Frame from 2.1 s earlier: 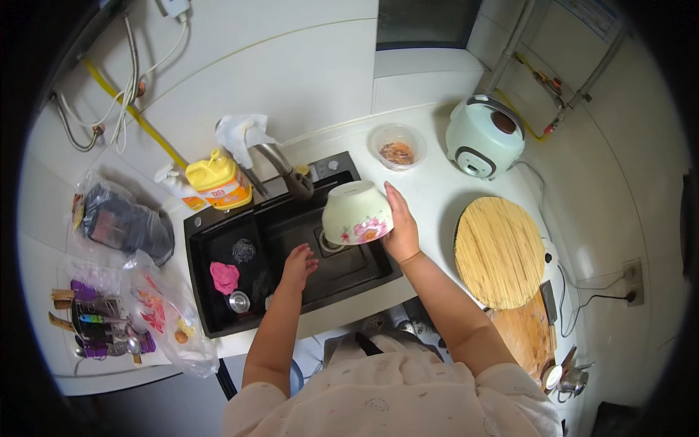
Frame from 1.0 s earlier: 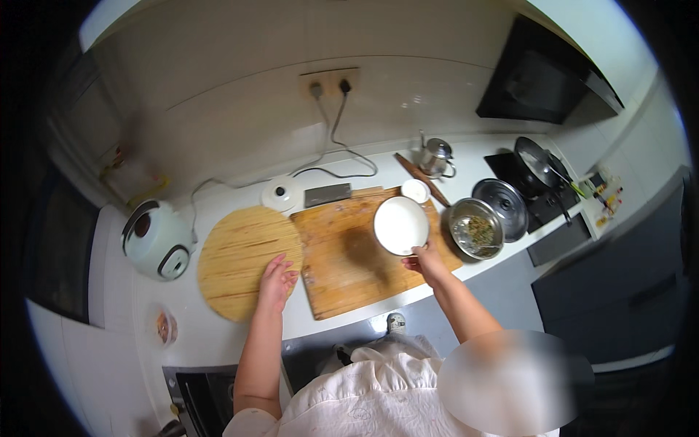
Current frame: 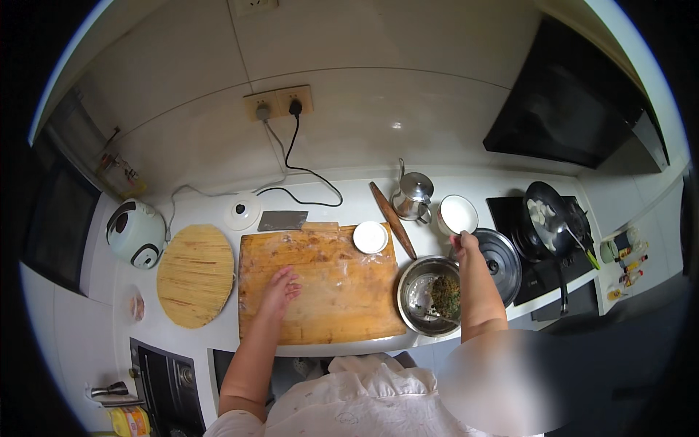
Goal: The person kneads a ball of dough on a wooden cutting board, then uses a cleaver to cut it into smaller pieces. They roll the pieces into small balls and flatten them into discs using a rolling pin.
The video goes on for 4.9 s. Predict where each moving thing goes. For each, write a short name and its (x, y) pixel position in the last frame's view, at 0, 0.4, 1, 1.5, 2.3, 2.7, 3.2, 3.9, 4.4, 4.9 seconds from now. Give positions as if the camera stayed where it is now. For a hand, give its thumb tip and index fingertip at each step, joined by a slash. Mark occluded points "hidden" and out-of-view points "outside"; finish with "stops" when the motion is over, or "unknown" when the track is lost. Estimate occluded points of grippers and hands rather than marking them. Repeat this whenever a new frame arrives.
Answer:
round bamboo lid: (196, 275) (196, 275) (196, 275) (208, 272) (204, 282) (143, 308) (141, 309) (133, 309) stops
ball of dough: hidden hidden hidden hidden hidden (203, 290) (203, 290) (207, 285) (193, 275) (276, 295)
left hand: (288, 273)/(289, 267) (269, 275)/(273, 270) (227, 283)/(225, 277) (193, 313)/(188, 317) (196, 325)/(197, 322) (153, 352)/(152, 353) (150, 345)/(152, 343) (206, 326)/(209, 320) (205, 325)/(208, 321) (257, 328)/(258, 308)
right hand: (460, 231)/(455, 233) (454, 229)/(453, 228) (463, 232)/(463, 228) (330, 249)/(332, 242) (248, 284)/(251, 279) (234, 278)/(234, 267) (228, 294)/(227, 279) (212, 297)/(220, 273) (207, 286)/(203, 265) (295, 300)/(294, 287)

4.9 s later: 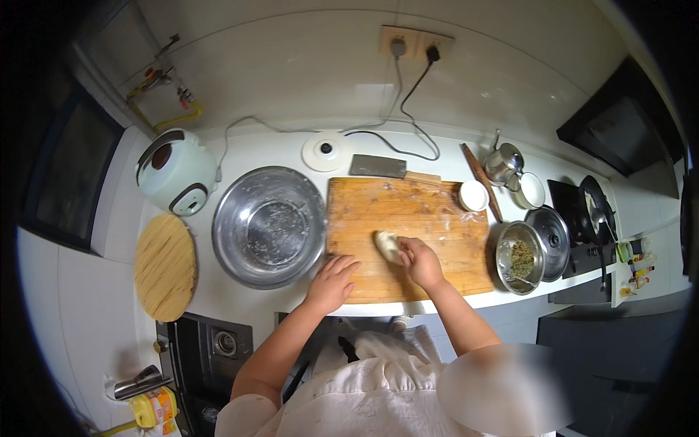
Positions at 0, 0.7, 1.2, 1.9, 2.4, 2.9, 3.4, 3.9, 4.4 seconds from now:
ball of dough: (388, 247) (392, 265) (378, 256) (347, 270) (412, 260) (397, 256) (400, 235) (408, 256) (411, 244)
left hand: (350, 285)/(356, 262) (383, 278)/(388, 252) (376, 271)/(369, 246) (335, 260)/(344, 254) (405, 268)/(411, 247) (388, 263)/(387, 244) (407, 253)/(398, 242) (405, 264)/(405, 244) (404, 264)/(400, 249)
right hand: (401, 253)/(402, 239) (467, 200)/(466, 196) (446, 246)/(458, 230) (421, 245)/(437, 226) (425, 226)/(412, 232) (405, 247)/(407, 244) (409, 210)/(412, 216) (416, 247)/(416, 242) (423, 222)/(425, 222)

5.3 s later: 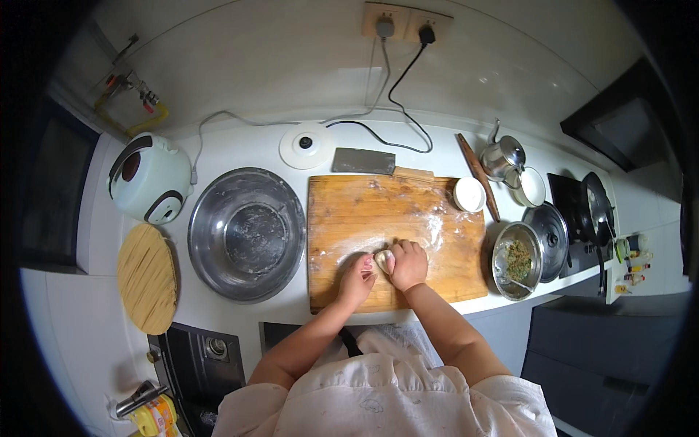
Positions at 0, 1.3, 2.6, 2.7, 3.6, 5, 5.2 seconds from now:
ball of dough: (383, 261) (401, 275) (380, 274) (378, 273) (381, 274) (418, 249) (416, 242)
left hand: (374, 274)/(370, 254) (401, 291)/(390, 271) (380, 295)/(363, 286) (375, 296)/(358, 287) (382, 277)/(371, 260) (420, 264)/(401, 243) (415, 263)/(394, 245)
right hand: (389, 256)/(393, 250) (409, 270)/(400, 262) (381, 267)/(378, 261) (376, 262)/(374, 256) (378, 263)/(377, 261) (427, 221)/(428, 222) (417, 206)/(421, 208)

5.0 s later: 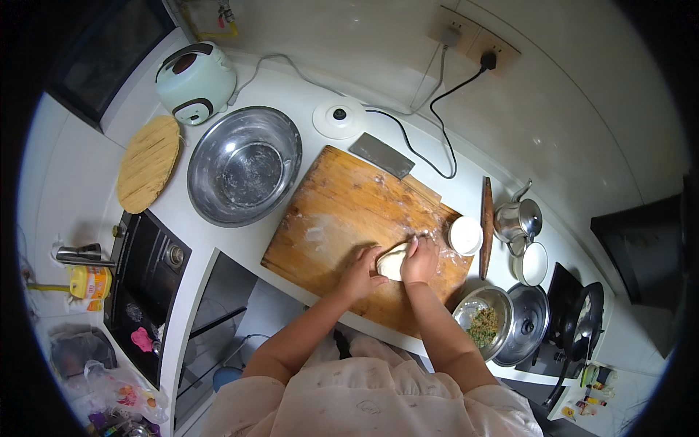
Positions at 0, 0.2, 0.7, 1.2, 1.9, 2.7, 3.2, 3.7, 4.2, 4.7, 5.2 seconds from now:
ball of dough: (392, 262) (394, 255) (397, 277) (372, 271) (378, 270) (347, 239) (368, 235) (322, 233) (369, 265) (365, 253) (377, 250)
left hand: (387, 278)/(380, 248) (383, 273)/(373, 248) (388, 284)/(384, 266) (359, 280)/(352, 256) (373, 279)/(367, 254) (348, 261)/(332, 233) (360, 241)/(352, 208) (321, 238)/(317, 219) (370, 274)/(372, 253) (341, 270)/(338, 251) (370, 255)/(361, 232)
right hand: (415, 241)/(416, 242) (413, 222)/(416, 226) (416, 236)/(408, 244) (382, 242)/(382, 242) (384, 232)/(379, 240) (355, 204)/(359, 202) (414, 260)/(434, 244) (350, 268)/(353, 245) (383, 250)/(380, 247) (378, 229)/(382, 229) (408, 227)/(391, 235)

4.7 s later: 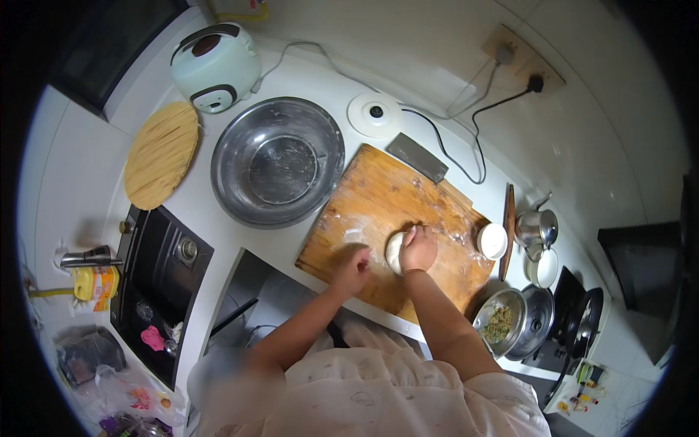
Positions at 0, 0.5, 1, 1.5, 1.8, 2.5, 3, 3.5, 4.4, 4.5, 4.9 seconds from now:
ball of dough: (396, 252) (406, 249) (391, 253) (398, 240) (408, 243) (403, 253) (408, 235) (417, 256) (414, 238) (414, 240) (414, 245)
left hand: (371, 269)/(368, 250) (399, 253)/(390, 230) (378, 247)/(378, 236) (384, 270)/(385, 255) (393, 267)/(388, 245) (374, 257)/(372, 241) (399, 268)/(394, 252) (393, 260)/(388, 245) (385, 264)/(384, 250) (388, 262)/(384, 247) (414, 275)/(415, 238)
right hand: (411, 230)/(414, 230) (437, 228)/(419, 235) (395, 242)/(401, 236) (401, 212)/(405, 220) (419, 215)/(417, 222) (408, 237)/(414, 231) (418, 212)/(422, 218) (431, 240)/(435, 231) (422, 207)/(420, 217) (431, 212)/(425, 219) (440, 242)/(442, 232)

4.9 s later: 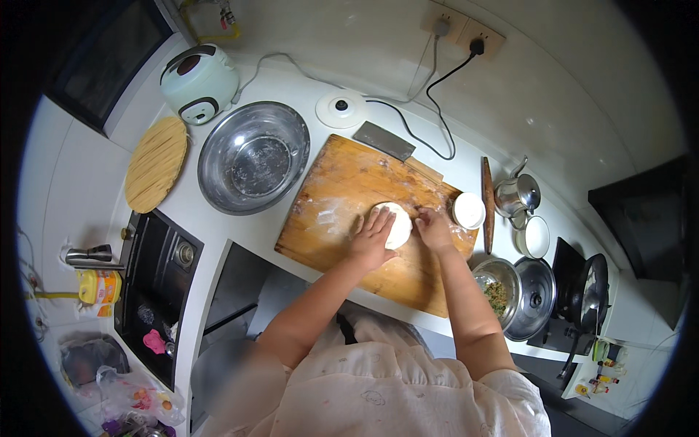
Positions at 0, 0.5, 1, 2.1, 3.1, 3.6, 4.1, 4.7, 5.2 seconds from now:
ball of dough: (391, 225) (389, 223) (384, 233) (383, 233) (381, 232) (369, 239) (350, 224) (313, 188) (266, 171)
small piece of dough: hidden hidden hidden hidden hidden (391, 217) (391, 217) (391, 217) (375, 214)
cleaver with wooden handle: (387, 142) (387, 142) (386, 142) (390, 227) (389, 225) (375, 219) (423, 183) (418, 189) (417, 189)
left hand: (395, 254)/(391, 217) (391, 253)/(389, 218) (365, 256)/(375, 238) (372, 257)/(387, 238) (371, 255)/(386, 240) (353, 257)/(369, 244) (337, 236)/(352, 205) (303, 207)/(304, 168) (264, 176)/(264, 144)
right hand: (419, 221)/(421, 212) (423, 200)/(423, 184) (422, 174)/(417, 157) (419, 276)/(424, 270) (405, 258)/(410, 247) (396, 256)/(398, 248) (430, 223)/(432, 207) (423, 229)/(425, 214) (382, 230)/(388, 215)

